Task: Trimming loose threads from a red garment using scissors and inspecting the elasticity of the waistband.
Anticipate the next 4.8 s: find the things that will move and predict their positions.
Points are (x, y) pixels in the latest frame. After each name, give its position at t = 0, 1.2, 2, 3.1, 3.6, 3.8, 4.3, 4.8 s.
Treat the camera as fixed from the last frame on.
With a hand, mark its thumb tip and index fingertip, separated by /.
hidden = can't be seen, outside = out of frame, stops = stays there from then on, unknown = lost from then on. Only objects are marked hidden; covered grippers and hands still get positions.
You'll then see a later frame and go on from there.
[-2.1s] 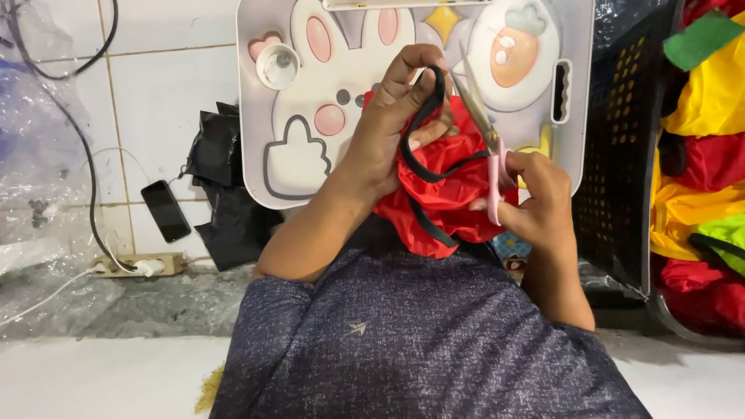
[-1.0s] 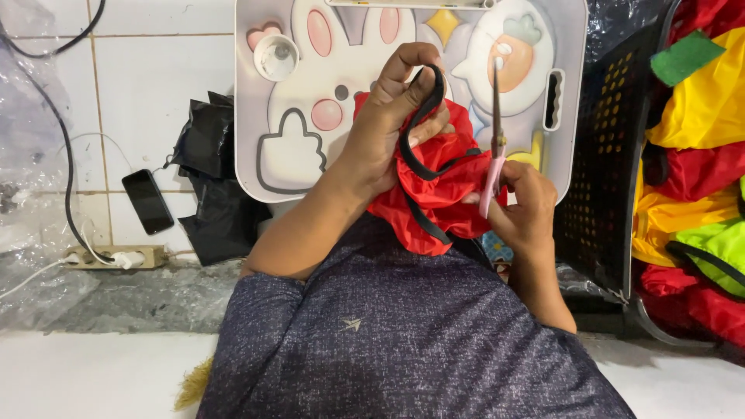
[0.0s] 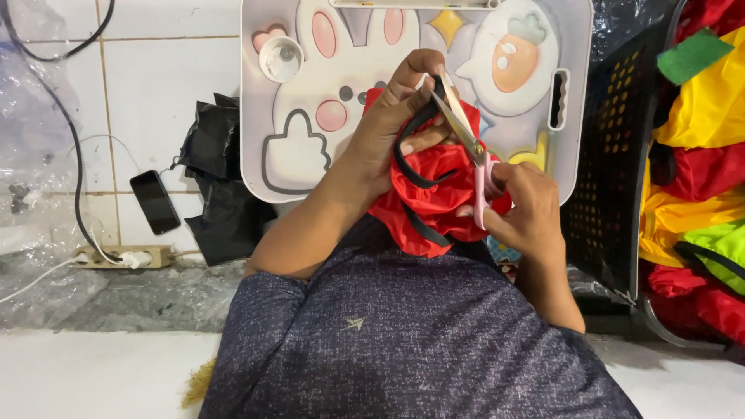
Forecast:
red garment with black trim: (435, 186) (422, 182) (422, 183) (422, 182) (441, 156) (435, 144) stops
pink-handled scissors: (478, 154) (480, 169) (480, 166) (479, 166) (536, 136) (523, 141) (508, 154) (569, 129)
left hand: (426, 87)/(437, 72) (425, 125)/(427, 105) (423, 117)/(426, 108) (418, 120)/(422, 110) (433, 105)/(424, 81) (430, 101)/(406, 82) (419, 92)/(396, 97) (435, 104)/(409, 117)
right hand: (463, 203)/(494, 181) (468, 228)/(489, 189) (463, 223)/(495, 190) (466, 222)/(495, 194) (491, 198)/(518, 167) (486, 198)/(507, 170) (471, 211)/(501, 179) (495, 170)/(539, 159)

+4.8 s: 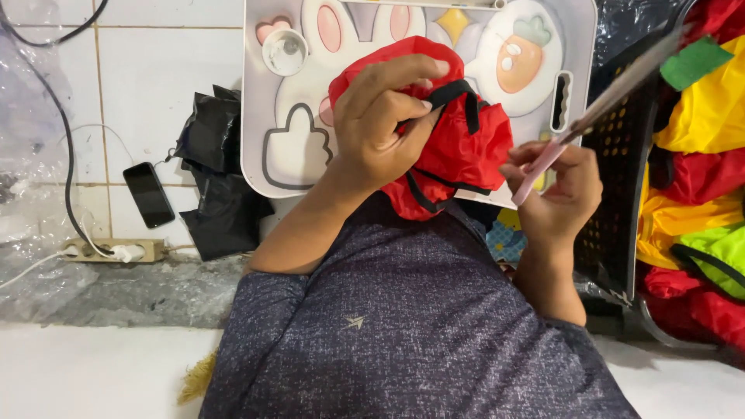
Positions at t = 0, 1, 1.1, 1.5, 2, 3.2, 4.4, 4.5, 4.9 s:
red garment with black trim: (442, 137) (435, 162) (434, 162) (439, 154) (449, 143) (452, 134) (464, 138) (466, 132) (456, 132)
pink-handled scissors: (577, 128) (545, 87) (541, 87) (566, 81) (522, 127) (510, 150) (704, 134) outside (709, 224)
left hand: (444, 100)/(419, 112) (440, 135)/(461, 127) (439, 135)/(462, 125) (454, 122)/(449, 127) (440, 117)/(422, 115) (438, 109)/(439, 100) (441, 123)/(445, 113) (436, 119)/(454, 104) (434, 110)/(475, 94)
right hand: (501, 168)/(545, 157) (489, 123)/(517, 93) (485, 125)/(511, 96) (503, 109)/(545, 91) (469, 193)/(497, 163) (506, 197)/(517, 178) (598, 184)/(625, 172) (675, 189)/(707, 194) (678, 259)/(689, 272)

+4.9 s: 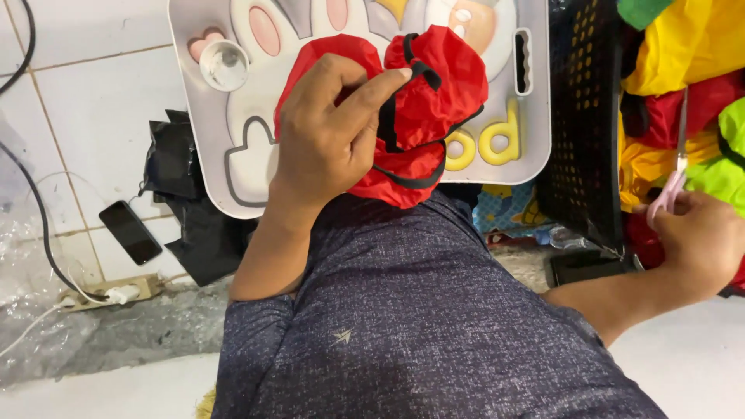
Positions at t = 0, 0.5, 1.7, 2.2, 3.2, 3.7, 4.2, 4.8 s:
red garment with black trim: (396, 116) (387, 115) (405, 117) (405, 122) (407, 122) (407, 119) (396, 129) (385, 134)
pink-handled scissors: (680, 165) (677, 169) (677, 169) (677, 169) (677, 169) (677, 169) (675, 163) (662, 173)
left hand: (369, 97)/(404, 74) (380, 96)/(376, 92) (414, 111)/(396, 118) (419, 110)/(406, 114) (412, 114)/(411, 117) (420, 122)/(426, 118) (394, 95)/(391, 86) (371, 80)/(368, 63)
right hand: (666, 195)/(680, 205) (696, 188)/(719, 191) (432, 119)/(448, 105) (453, 102)/(454, 88) (464, 108)/(471, 102) (452, 118)/(461, 108) (674, 186)/(687, 182) (640, 204)/(666, 200)

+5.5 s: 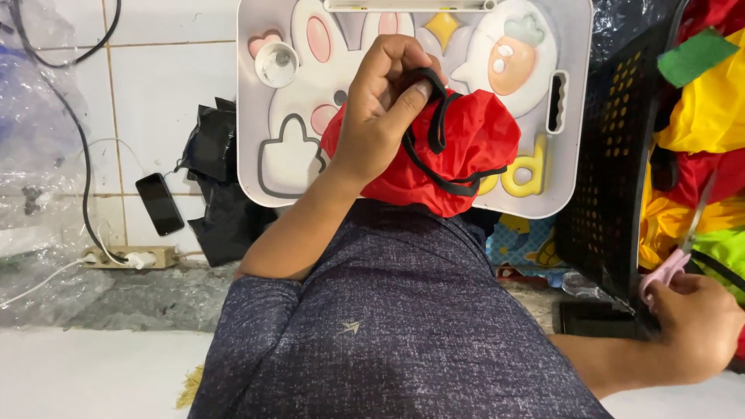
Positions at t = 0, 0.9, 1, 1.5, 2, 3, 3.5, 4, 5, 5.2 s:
red garment with black trim: (438, 142) (419, 136) (415, 136) (412, 142) (414, 142) (426, 135) (427, 130) (448, 138) (438, 109) (439, 111)
pink-handled scissors: (684, 249) (492, 173) (485, 172) (480, 175) (491, 174) outside (718, 232) (731, 225) stops
left hand: (428, 90)/(425, 66) (434, 99)/(428, 79) (431, 101)/(428, 82) (433, 108)/(431, 90) (438, 109)/(434, 90) (424, 74)/(426, 57) (427, 66)/(430, 48) (454, 123)/(460, 98) (485, 381)/(477, 391) (495, 398)/(458, 393)
right hand: (658, 292)/(675, 285) (474, 235)/(499, 198) (470, 233)/(494, 197) (468, 232)/(489, 200) (475, 217)/(501, 197) outside/(741, 262) (695, 273)/(722, 273) (458, 140)/(506, 110) (503, 89)/(522, 83) (509, 84)/(527, 83)

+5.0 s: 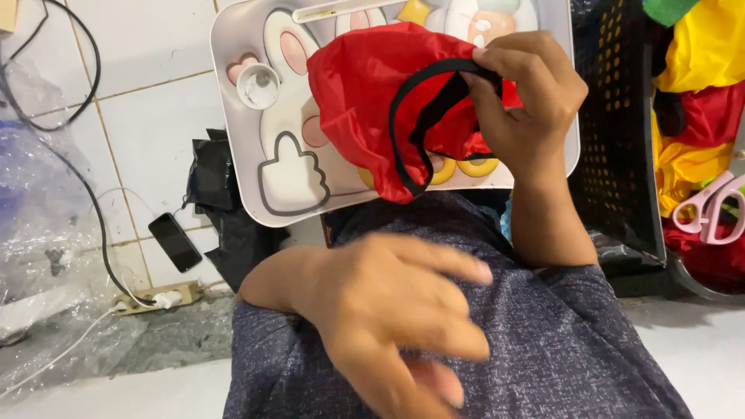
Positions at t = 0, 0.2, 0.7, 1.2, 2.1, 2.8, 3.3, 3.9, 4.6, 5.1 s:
red garment with black trim: (402, 102) (404, 105) (401, 98) (412, 77) (404, 95) (402, 93) (406, 95) (405, 93) (409, 94) (397, 92)
left hand: (470, 386)/(458, 400) (476, 406)/(443, 402) (453, 329)/(448, 310) (380, 77)/(378, 95) (437, 106)/(450, 106) (431, 106)/(425, 115) (431, 114)/(425, 127) (428, 112)/(425, 125) (350, 96)/(359, 92) (315, 91)/(318, 109)
right hand: (467, 68)/(481, 59) (472, 61)/(487, 58) (475, 60)/(506, 67) (480, 75)/(509, 95) (446, 114)/(468, 114) (450, 102)/(478, 123) (455, 111)/(488, 124) (448, 113)/(477, 113) (483, 103)/(498, 105) (519, 91)/(522, 105)

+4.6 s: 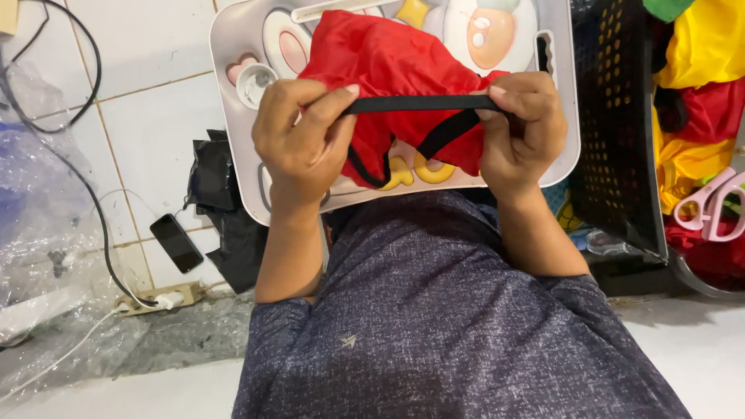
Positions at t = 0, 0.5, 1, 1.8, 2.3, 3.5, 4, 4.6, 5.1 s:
red garment with black trim: (405, 93) (392, 91) (400, 98) (401, 130) (408, 121) (411, 90) (431, 83) (420, 80) (410, 79)
left hand: (346, 96)/(353, 92) (309, 93)/(312, 111) (344, 103)/(350, 112) (321, 94)/(330, 104) (380, 112)/(374, 110) (372, 122)/(351, 134) (435, 120)/(437, 75) (458, 107)/(461, 114) (458, 102)/(463, 109)
right hand: (482, 99)/(497, 101) (519, 86)/(521, 100) (498, 108)/(504, 98) (513, 96)/(515, 87) (485, 116)/(495, 85) (488, 79)/(523, 100) (476, 92)/(522, 127) (470, 121)/(494, 112) (475, 115)/(504, 98)

